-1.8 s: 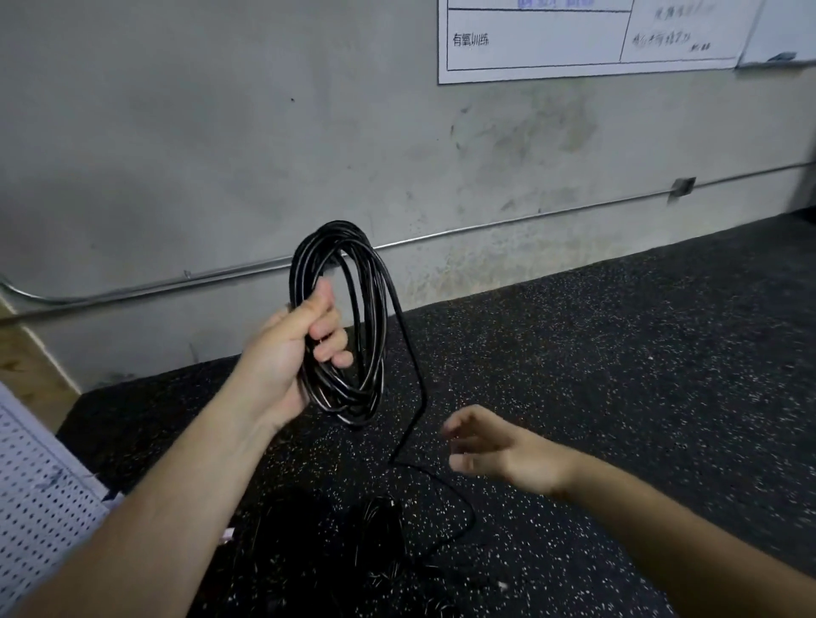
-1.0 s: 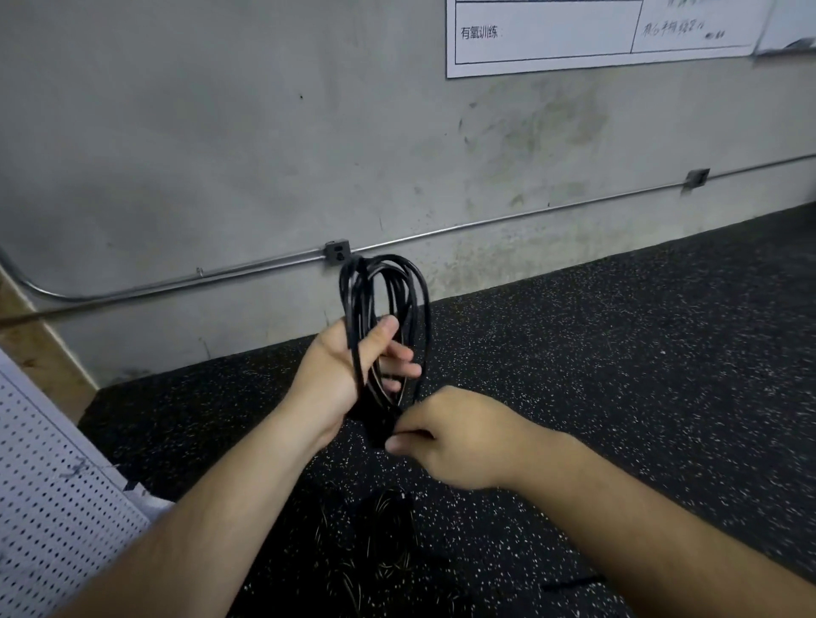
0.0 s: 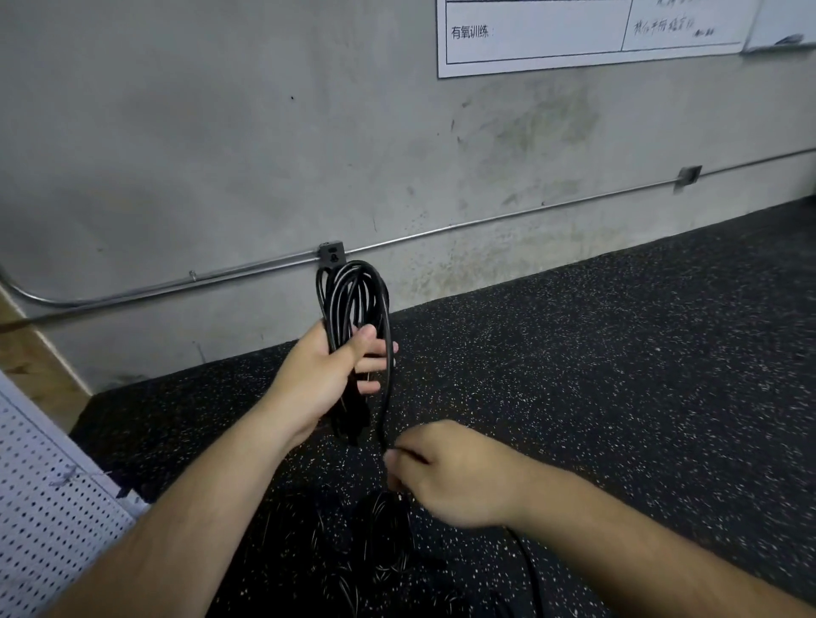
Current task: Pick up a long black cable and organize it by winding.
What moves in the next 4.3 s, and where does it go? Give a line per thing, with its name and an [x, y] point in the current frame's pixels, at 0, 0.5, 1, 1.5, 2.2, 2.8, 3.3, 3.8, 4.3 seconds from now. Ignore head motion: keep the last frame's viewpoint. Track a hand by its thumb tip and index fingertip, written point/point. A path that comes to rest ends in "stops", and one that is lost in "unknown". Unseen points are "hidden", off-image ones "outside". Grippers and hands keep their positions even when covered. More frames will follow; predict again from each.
long black power cable: [354, 347] [394, 363] [345, 345] [342, 328] [340, 334] [331, 335] [413, 380] [334, 323] [353, 333]
left hand: [373, 327]/[374, 327] [400, 335]/[411, 345] [380, 314]/[375, 313] [371, 311]/[369, 304] [361, 314]/[367, 302] [365, 345]/[365, 327] [431, 360]/[385, 400] [300, 272]/[308, 311] [369, 308]/[373, 313]
right hand: [383, 449]/[400, 486] [413, 411]/[435, 446] [411, 477]/[416, 499] [413, 431]/[414, 411] [364, 408]/[372, 420] [402, 423]/[411, 423] [430, 325]/[473, 317] [437, 411]/[430, 428] [385, 414]/[410, 442]

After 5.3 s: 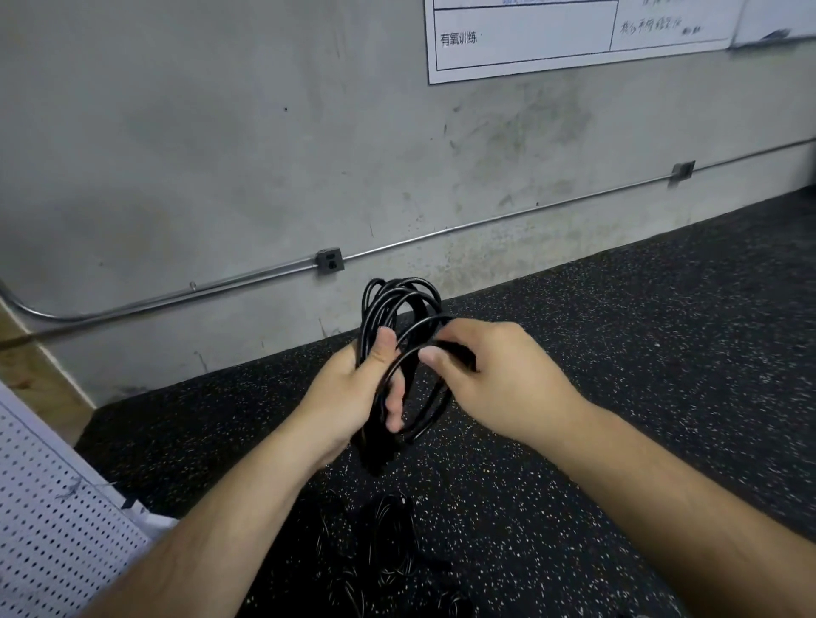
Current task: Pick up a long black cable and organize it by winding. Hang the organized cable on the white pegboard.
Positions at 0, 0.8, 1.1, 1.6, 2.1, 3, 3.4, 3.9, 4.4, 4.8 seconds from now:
long black power cable: [400, 370] [391, 366] [389, 377] [395, 379] [367, 383] [336, 365] [323, 378] outside hidden hidden
left hand: [392, 328]/[397, 396] [393, 354]/[367, 374] [388, 342]/[344, 365] [382, 340]/[380, 330] [368, 335]/[366, 336] [316, 289]/[329, 332] [325, 320]/[323, 319] outside unknown
right hand: [422, 349]/[429, 353] [455, 301]/[426, 339] [389, 353]/[406, 315] [389, 337]/[406, 336] [392, 294]/[383, 327] [346, 285]/[344, 328] [348, 286]/[323, 356] [30, 277]/outside unknown

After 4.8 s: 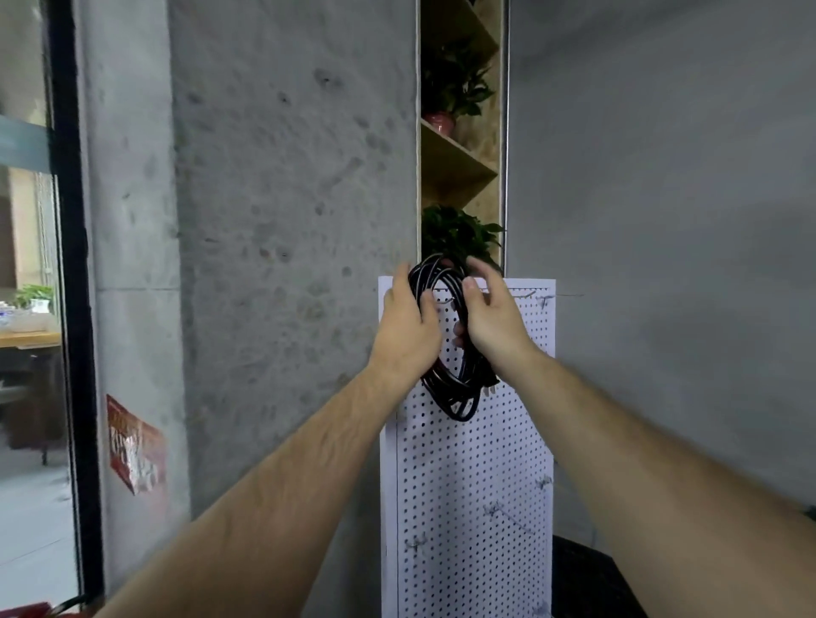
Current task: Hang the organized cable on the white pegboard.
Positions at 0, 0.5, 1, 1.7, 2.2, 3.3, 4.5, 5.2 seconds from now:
long black power cable: [449, 336] [429, 345] [420, 350] stops
loosely coiled black cable: outside outside outside outside outside outside outside [576, 319]
left hand: [429, 289]/[406, 260] [427, 381]/[401, 340] outside outside outside outside [766, 597]/[737, 550] [557, 266]/[530, 246]
right hand: [472, 276]/[468, 256] [459, 366]/[469, 332] outside outside outside outside [757, 574]/[768, 550] [593, 273]/[586, 275]

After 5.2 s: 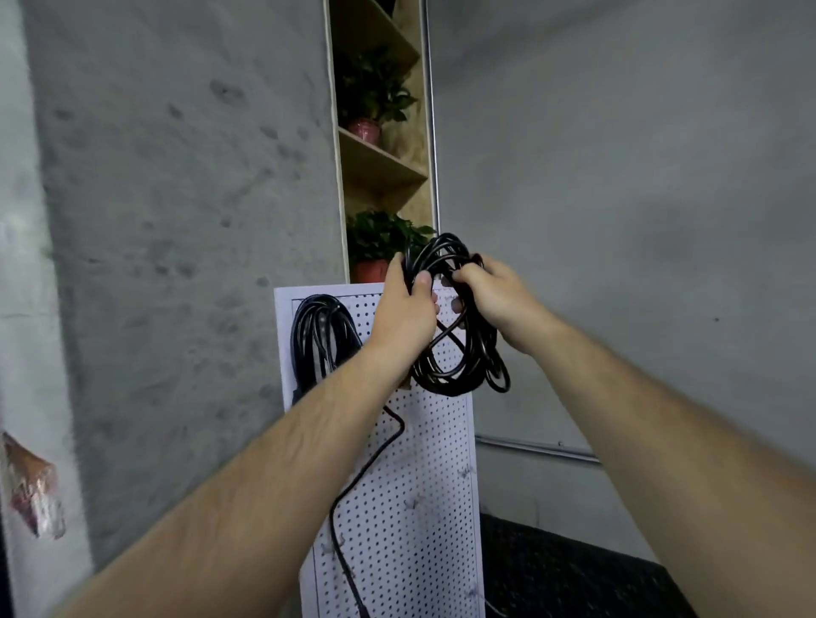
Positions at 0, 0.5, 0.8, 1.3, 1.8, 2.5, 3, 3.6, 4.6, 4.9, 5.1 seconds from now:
long black power cable: [325, 347] [325, 347] [325, 347] [325, 347] [336, 355] [338, 357] [323, 374] [325, 365] [326, 381] [325, 361] [327, 354]
loosely coiled black cable: [453, 316] [438, 321] [419, 326] [414, 338] stops
left hand: [424, 269]/[407, 250] [407, 287]/[385, 264] [416, 320]/[383, 289] [442, 391]/[434, 345] [361, 534]/[340, 500] [326, 582]/[342, 547] [296, 459]/[310, 459] [296, 434]/[308, 453] [349, 322]/[352, 325] [347, 421]/[351, 437] [326, 381]/[345, 398]
right hand: [458, 273]/[451, 276] [432, 291]/[430, 264] [429, 317]/[429, 292] [452, 383]/[453, 357] [410, 510]/[394, 505] outside/[363, 590] [368, 427]/[351, 424] [485, 458]/[479, 384] [376, 340]/[376, 350] [483, 311]/[464, 314] [485, 369]/[469, 370]

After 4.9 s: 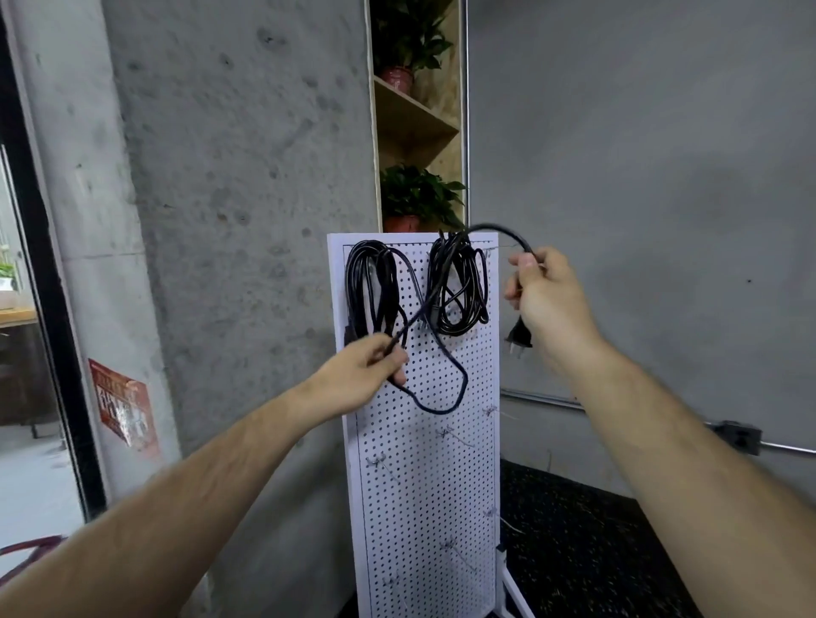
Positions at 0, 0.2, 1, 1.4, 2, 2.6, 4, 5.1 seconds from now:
left hand: [402, 348]/[405, 362] [383, 314]/[399, 329] [428, 301]/[419, 304] [447, 451]/[405, 367] [382, 260]/[382, 284] [348, 190]/[364, 204] [386, 314]/[383, 276] [387, 342]/[361, 299]
right hand: [526, 254]/[510, 257] [523, 309]/[508, 310] [419, 354]/[422, 367] [426, 331]/[442, 325] [430, 249]/[425, 249] [410, 211]/[414, 184] [328, 275]/[385, 266] [349, 280]/[400, 268]

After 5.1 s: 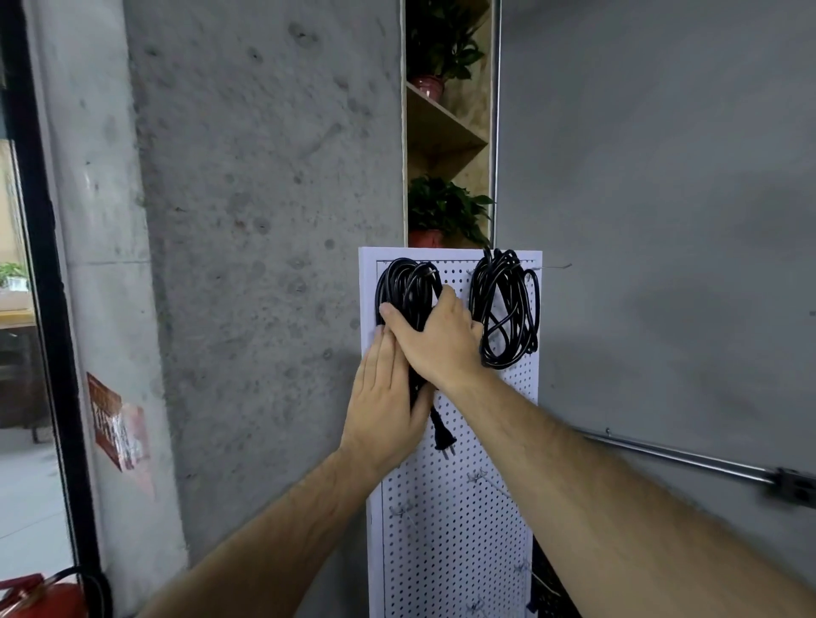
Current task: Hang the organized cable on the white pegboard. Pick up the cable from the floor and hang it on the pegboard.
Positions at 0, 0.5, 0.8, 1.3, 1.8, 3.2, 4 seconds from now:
coiled black cable: hidden hidden hidden outside outside [795, 552] [566, 279]
left hand: [426, 378]/[396, 325] [444, 428]/[435, 370] outside/[525, 554] outside outside [779, 512]/[771, 486] [562, 266]/[534, 238]
right hand: [385, 303]/[441, 290] [459, 399]/[462, 362] [549, 610]/[548, 562] outside outside [797, 522]/outside [586, 273]/[582, 267]

